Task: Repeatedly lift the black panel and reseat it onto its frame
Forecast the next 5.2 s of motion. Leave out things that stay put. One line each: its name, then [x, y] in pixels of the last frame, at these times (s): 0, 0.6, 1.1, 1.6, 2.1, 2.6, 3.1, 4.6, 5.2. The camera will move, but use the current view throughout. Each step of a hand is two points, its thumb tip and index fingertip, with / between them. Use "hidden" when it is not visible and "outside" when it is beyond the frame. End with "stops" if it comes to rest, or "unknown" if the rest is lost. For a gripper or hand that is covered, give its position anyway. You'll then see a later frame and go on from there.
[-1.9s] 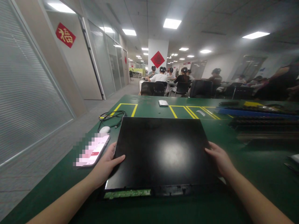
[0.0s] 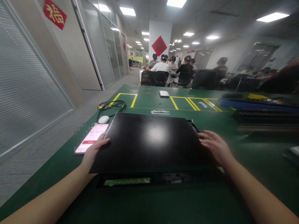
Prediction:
black glossy display panel: [152, 140] [152, 140] [156, 140] [157, 142] stops
left hand: [114, 137]/[114, 128] [115, 138]/[115, 128] [120, 141]/[119, 132] [124, 142]/[124, 133] [125, 142]/[125, 134] [122, 142]/[121, 135] [122, 141]/[121, 133] stops
right hand: [205, 139]/[205, 132] [202, 140]/[204, 134] [205, 140]/[207, 136] [206, 139]/[208, 137] [206, 140]/[206, 138] [208, 143]/[204, 141] [208, 143]/[205, 142] [207, 141]/[206, 137] [207, 140]/[204, 139]

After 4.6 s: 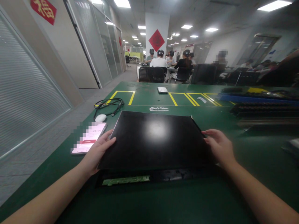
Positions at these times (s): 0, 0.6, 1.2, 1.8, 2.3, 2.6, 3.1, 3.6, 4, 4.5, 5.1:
right hand: [207, 137]/[205, 133] [207, 136]/[203, 134] [206, 135]/[201, 135] [205, 136]/[198, 139] [204, 137]/[198, 140] [201, 138]/[197, 140] [196, 144]/[192, 145] [194, 148]/[191, 148] [208, 139]/[206, 138] [205, 142]/[202, 140] [208, 144]/[203, 141]

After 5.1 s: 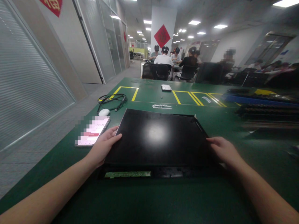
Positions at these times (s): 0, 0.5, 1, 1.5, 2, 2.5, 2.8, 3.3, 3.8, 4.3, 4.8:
left hand: [124, 137]/[124, 126] [123, 133]/[124, 123] [122, 138]/[122, 130] [125, 139]/[124, 133] [124, 142]/[124, 130] [119, 147]/[124, 139] [122, 153]/[129, 142] [124, 154]/[128, 142] [120, 168]/[131, 152] [122, 149]/[128, 141] [116, 141]/[121, 135]

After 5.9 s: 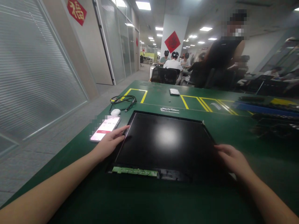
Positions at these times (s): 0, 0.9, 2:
left hand: [125, 135]/[130, 126] [125, 138]/[126, 130] [127, 142]/[131, 134]

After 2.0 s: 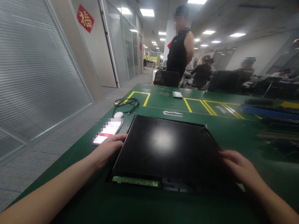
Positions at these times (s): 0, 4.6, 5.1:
black glossy display panel: [169, 146] [244, 146] [195, 143]
left hand: [129, 146]/[134, 137] [138, 159]/[146, 148] [119, 128]/[138, 133]
right hand: [224, 158]/[219, 154] [257, 156]/[250, 147] [271, 167]/[275, 172]

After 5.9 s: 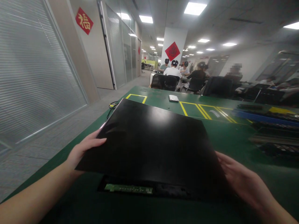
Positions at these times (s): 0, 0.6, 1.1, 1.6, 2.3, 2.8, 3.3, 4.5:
black glossy display panel: [156, 141] [160, 147] [162, 148] stops
left hand: [110, 136]/[118, 126] [121, 141]/[123, 130] [124, 145]/[127, 135] [126, 146]/[130, 137] [124, 138]/[127, 137] [125, 139]/[127, 134] [127, 142]/[128, 134] [128, 147]/[129, 135]
right hand: [224, 163]/[212, 153] [225, 158]/[221, 155] [223, 160]/[221, 160] [222, 162]/[220, 163] stops

